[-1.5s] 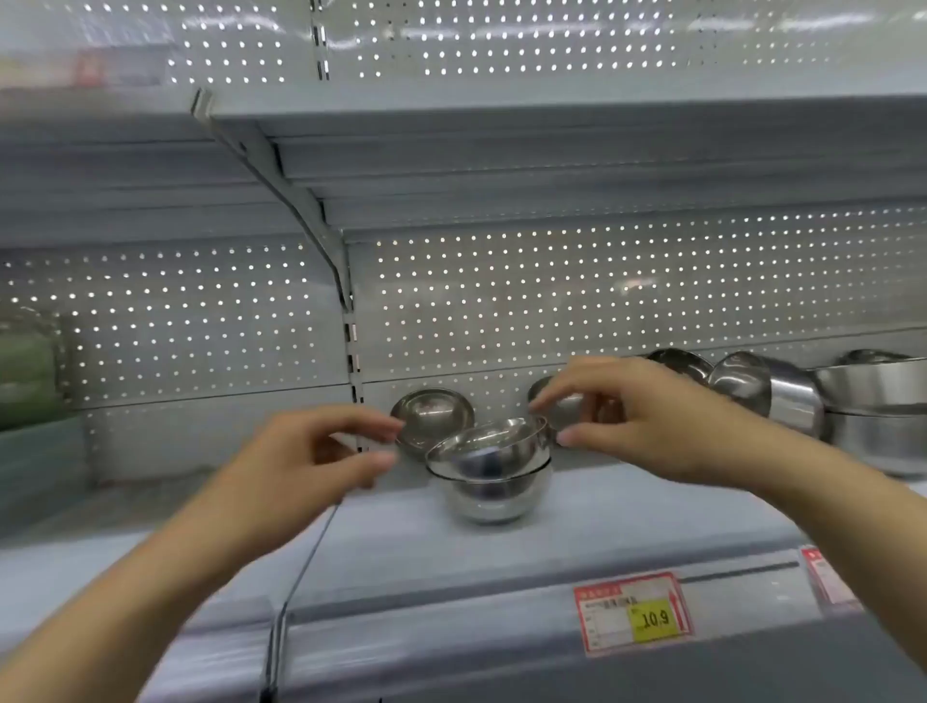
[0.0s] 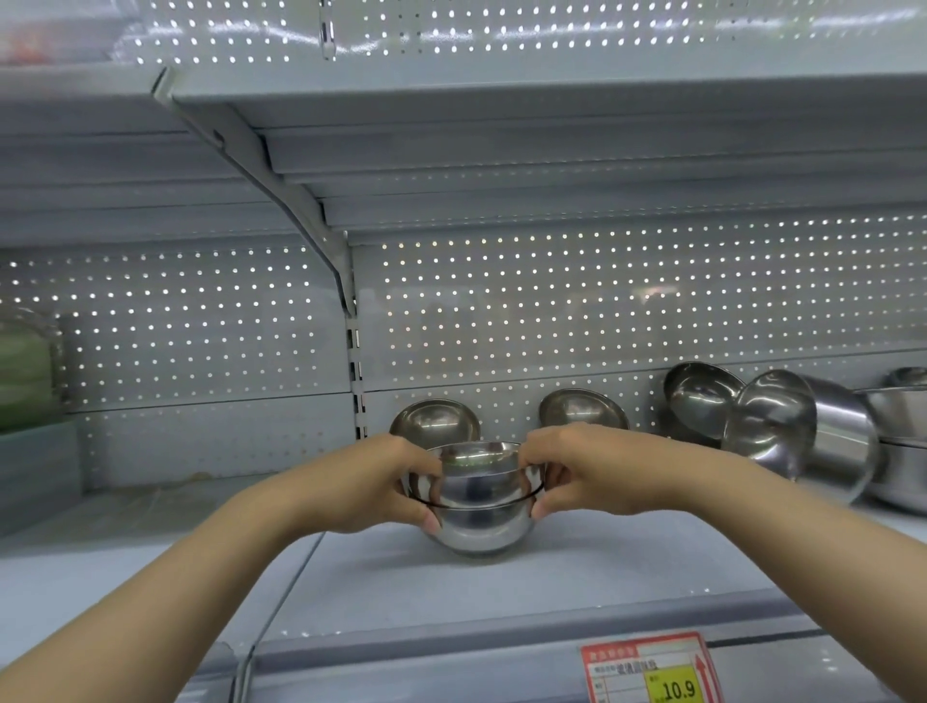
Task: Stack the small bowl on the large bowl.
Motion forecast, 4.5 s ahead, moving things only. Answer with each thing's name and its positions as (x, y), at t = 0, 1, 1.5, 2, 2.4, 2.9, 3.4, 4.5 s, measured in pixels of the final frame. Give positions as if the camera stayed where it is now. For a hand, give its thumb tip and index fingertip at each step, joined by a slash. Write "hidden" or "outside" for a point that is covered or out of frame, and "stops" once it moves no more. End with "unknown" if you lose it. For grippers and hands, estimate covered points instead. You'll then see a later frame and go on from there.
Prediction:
stack of two shallow steel bowls: (478, 497) (355, 486) stops
small shallow steel bowl: (435, 423) (435, 423) (435, 423) (437, 420) (496, 412) (497, 444) (511, 439) hidden
shallow steel bowl: (582, 412) (582, 412) (582, 412) (582, 412) (582, 412) (582, 412) (573, 406) (568, 443)
left hand: (451, 522)/(437, 509) (347, 394)/(383, 367) (470, 438)/(471, 435) (454, 443)/(460, 446) (469, 423)/(472, 413) (466, 448)/(470, 438) (469, 429)/(474, 416) (539, 446)/(530, 445)
right hand: (523, 510)/(510, 488) (458, 391)/(447, 367) (510, 435)/(481, 428) (484, 449)/(476, 452) (525, 415)/(517, 422) (518, 439)/(508, 446) (566, 404)/(543, 402) (594, 442)/(592, 448)

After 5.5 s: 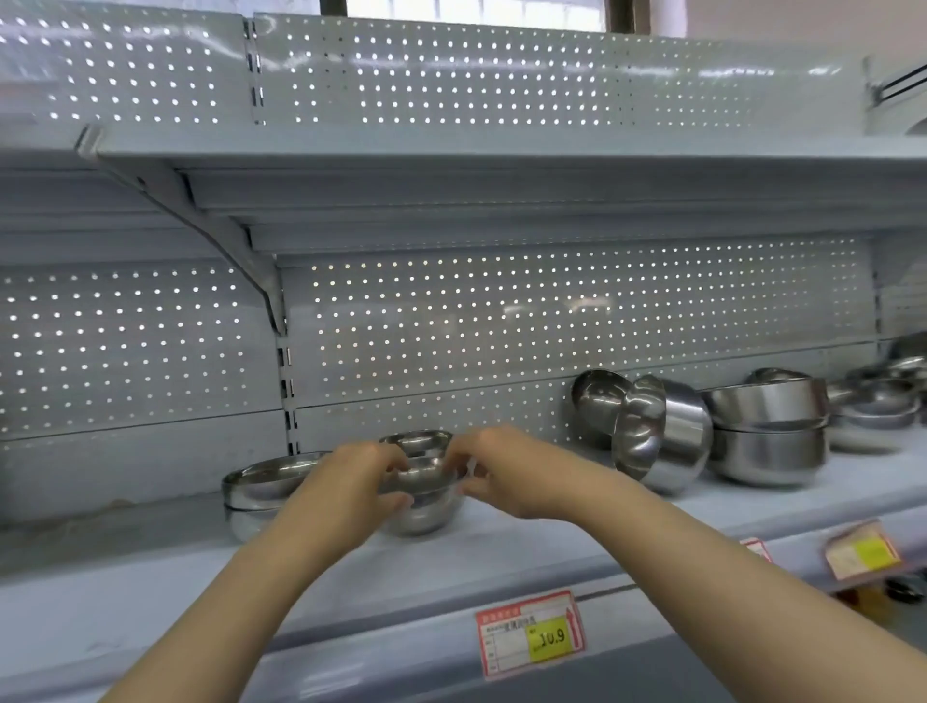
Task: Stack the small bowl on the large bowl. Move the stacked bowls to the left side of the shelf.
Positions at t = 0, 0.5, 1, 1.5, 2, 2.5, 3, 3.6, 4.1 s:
deep steel bowl: (662, 432) (657, 447) (637, 452) (506, 419) (490, 440) (494, 448) (465, 445) stops
left hand: (413, 491)/(416, 465) (663, 460)/(648, 452) (641, 452)/(644, 463) (516, 409)/(499, 394) (507, 441)/(489, 430) (506, 446)/(498, 432) (734, 409)/(725, 374) (755, 428)/(739, 398) (708, 477)/(707, 459)
right hand: (455, 485)/(446, 476) (695, 397)/(641, 413) (679, 421)/(676, 424) (545, 411)/(533, 407) (535, 431)/(528, 428) (541, 426)/(529, 417) (798, 409)/(775, 390) (814, 428)/(836, 418) (830, 459)/(780, 391)

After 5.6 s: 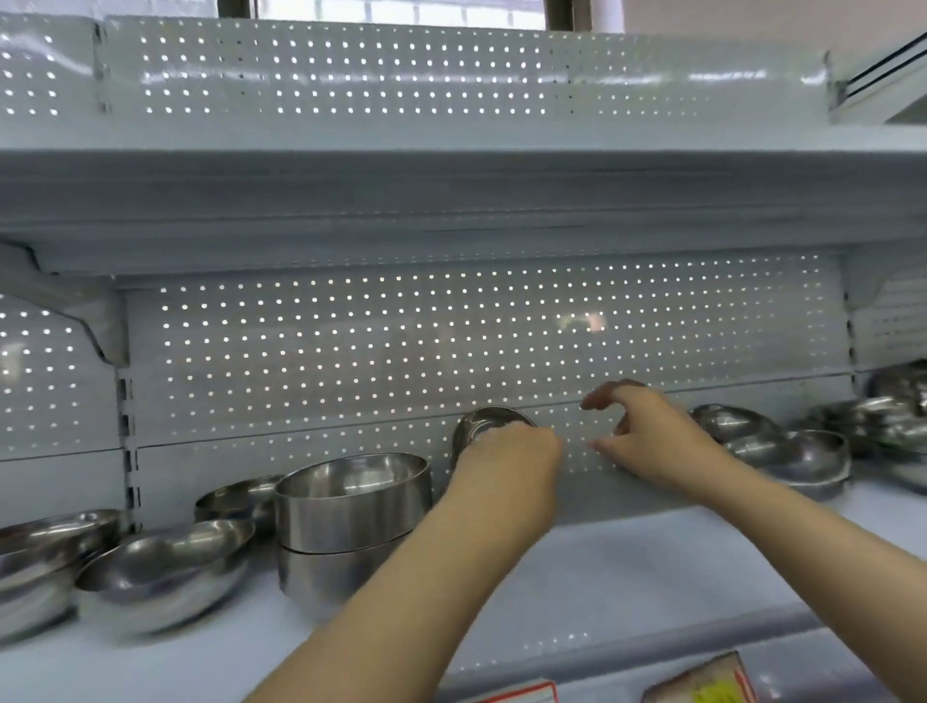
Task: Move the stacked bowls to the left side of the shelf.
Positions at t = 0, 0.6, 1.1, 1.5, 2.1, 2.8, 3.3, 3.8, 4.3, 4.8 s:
deep steel bowl: (485, 432) (499, 447) (506, 466) (502, 474) (479, 467) stops
stack of two rounded steel bowls: (794, 464) (794, 464) (794, 464) (794, 464) (794, 464) (826, 486) (818, 480) (799, 476) (733, 470) (542, 503)
left hand: (522, 470)/(524, 469) (491, 480)/(490, 467) (492, 477)/(487, 475) (479, 465)/(478, 467) (609, 467)/(600, 450) (776, 472)/(768, 474) (779, 472)/(757, 441) (782, 488)/(747, 451) (720, 518)/(701, 499) (540, 561)/(534, 524)
right hand: (589, 439)/(578, 407) (550, 491)/(517, 484) (527, 462)/(522, 466) (525, 466)/(518, 468) (753, 425)/(728, 411) (829, 468)/(849, 475) (845, 465)/(829, 449) (858, 474)/(838, 457) (818, 487)/(780, 446) (623, 508)/(603, 468)

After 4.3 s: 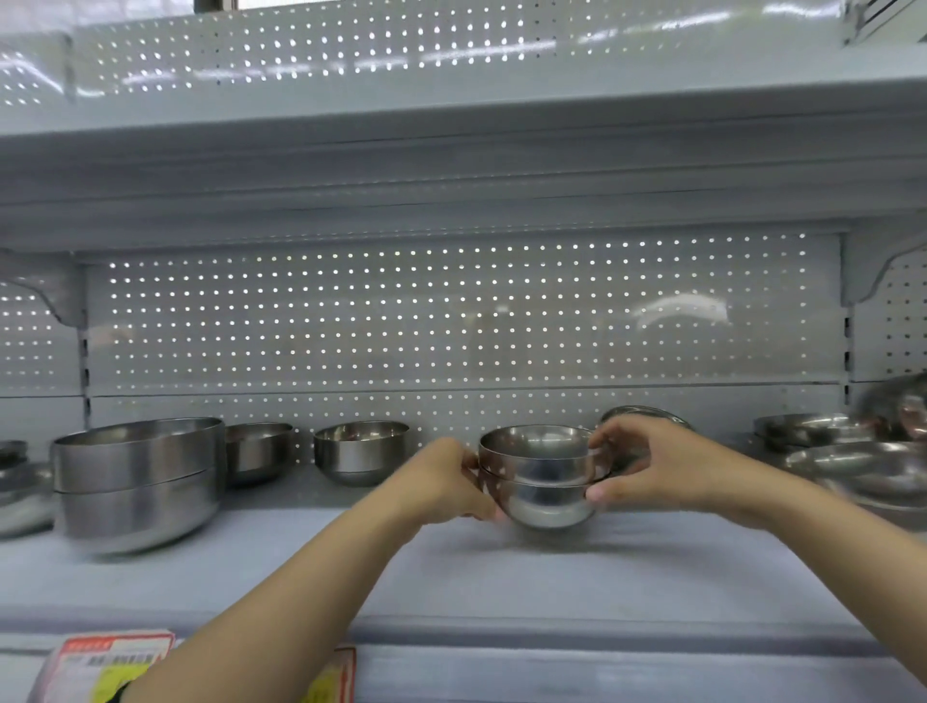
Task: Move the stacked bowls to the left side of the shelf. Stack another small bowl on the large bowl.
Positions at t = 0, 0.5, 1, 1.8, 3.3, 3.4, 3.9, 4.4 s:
stack of two rounded steel bowls: (543, 475) (349, 482) (329, 493) (307, 492) stops
small steel bowl: (557, 447) (557, 447) (557, 447) (546, 451) (505, 459) (490, 448) stops
stack of two medium steel bowls: (866, 478) (866, 478) (866, 478) (866, 478) (866, 478) (866, 478) (903, 506) (896, 502)
left hand: (491, 523)/(493, 501) (280, 534)/(298, 499) (238, 537)/(254, 496) (523, 453)/(528, 451) (520, 424)/(515, 413) (544, 407)/(543, 400) (841, 476)/(827, 450) (848, 479)/(827, 487)
right hand: (583, 504)/(582, 454) (350, 494)/(373, 454) (336, 510)/(359, 442) (558, 445)/(550, 452) (530, 436)/(512, 426) (565, 419)/(546, 403) (910, 492)/(885, 481) (911, 494)/(922, 508)

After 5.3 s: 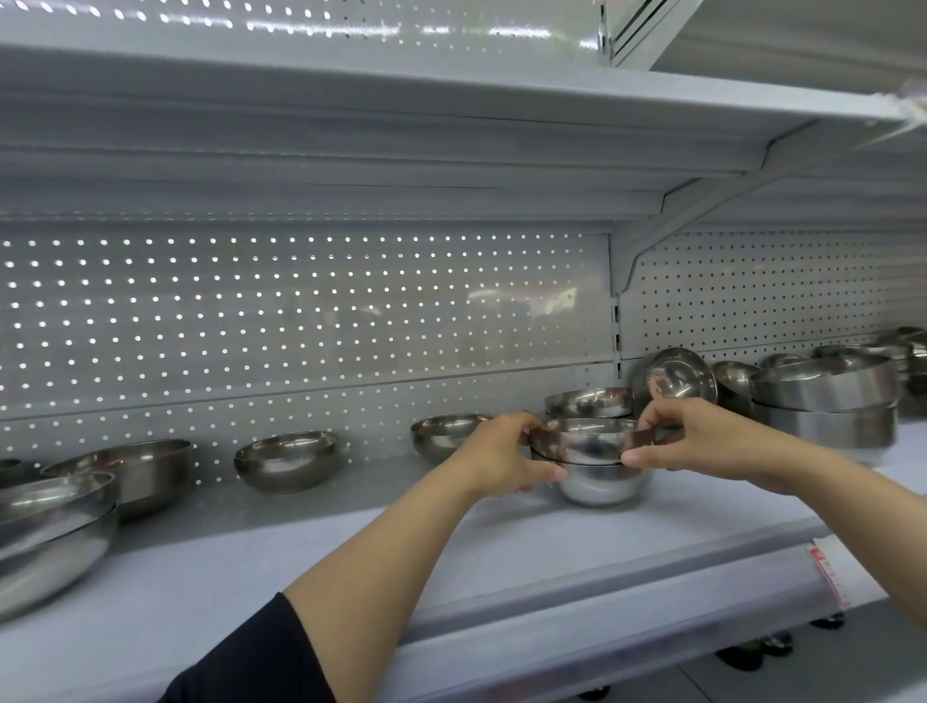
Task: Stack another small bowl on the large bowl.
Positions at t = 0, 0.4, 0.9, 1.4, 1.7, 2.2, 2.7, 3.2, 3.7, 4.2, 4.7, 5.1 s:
stack of two medium steel bowls: (595, 461) (536, 455) (264, 496) (260, 503) (229, 511) stops
stack of two small steel bowls: (588, 404) (588, 404) (588, 404) (588, 404) (591, 410) (596, 419) (587, 422) (589, 418) (589, 418) (570, 414) (551, 418) (564, 414)
left hand: (568, 469)/(552, 434) (513, 475)/(495, 436) (201, 546)/(200, 488) (174, 527)/(197, 448) (398, 445)/(398, 401) (584, 426)/(563, 416) (570, 444)/(561, 428) (573, 441)/(572, 420) (572, 438)/(572, 418) (551, 422)/(559, 415) (536, 424)/(543, 422) (537, 406)/(532, 396)
right hand: (618, 466)/(635, 452) (555, 478)/(572, 449) (255, 512)/(295, 472) (262, 510)/(295, 456) (493, 430)/(492, 396) (612, 414)/(613, 397) (607, 405)/(608, 407) (605, 413)/(611, 403) (606, 407)/(611, 410) (584, 412)/(591, 405) (565, 418)/(567, 406) (587, 408)/(584, 387)

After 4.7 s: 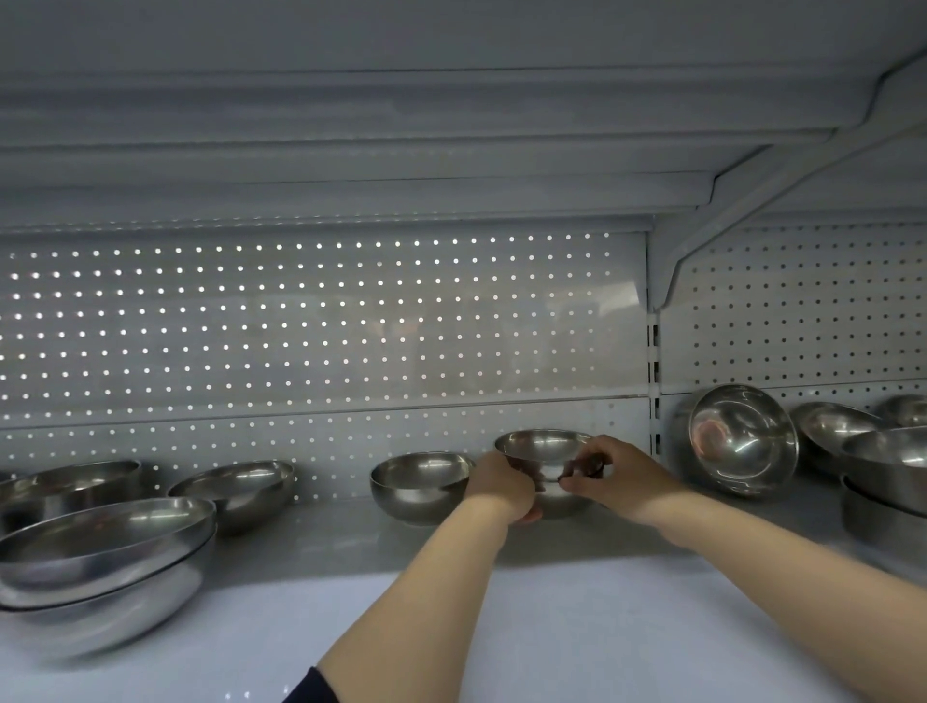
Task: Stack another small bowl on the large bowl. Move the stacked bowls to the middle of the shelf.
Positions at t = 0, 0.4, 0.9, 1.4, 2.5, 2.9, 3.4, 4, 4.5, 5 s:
stack of two large deep steel bowls: (886, 496) (886, 496) (886, 496) (913, 509) (583, 480) (403, 526) (398, 535) (380, 543) stops
shiny steel bowl with sticker: (736, 439) (736, 439) (736, 439) (736, 439) (736, 439) (736, 439) (736, 439) (736, 439) (717, 440) (709, 441)
left hand: (518, 481)/(532, 476) (517, 459)/(519, 443) (738, 506)/(725, 469) (926, 561)/(896, 537) (543, 548)/(543, 510) (286, 581)/(329, 573) (285, 578)/(322, 515) (711, 427)/(702, 398) (688, 498)/(695, 464) (683, 495)/(693, 477)
right hand: (558, 476)/(565, 459) (579, 471)/(582, 440) outside outside (683, 524)/(660, 424) (423, 561)/(449, 477) (450, 574)/(464, 449) (802, 408)/(785, 389) (792, 490)/(743, 477) (787, 478)/(751, 471)

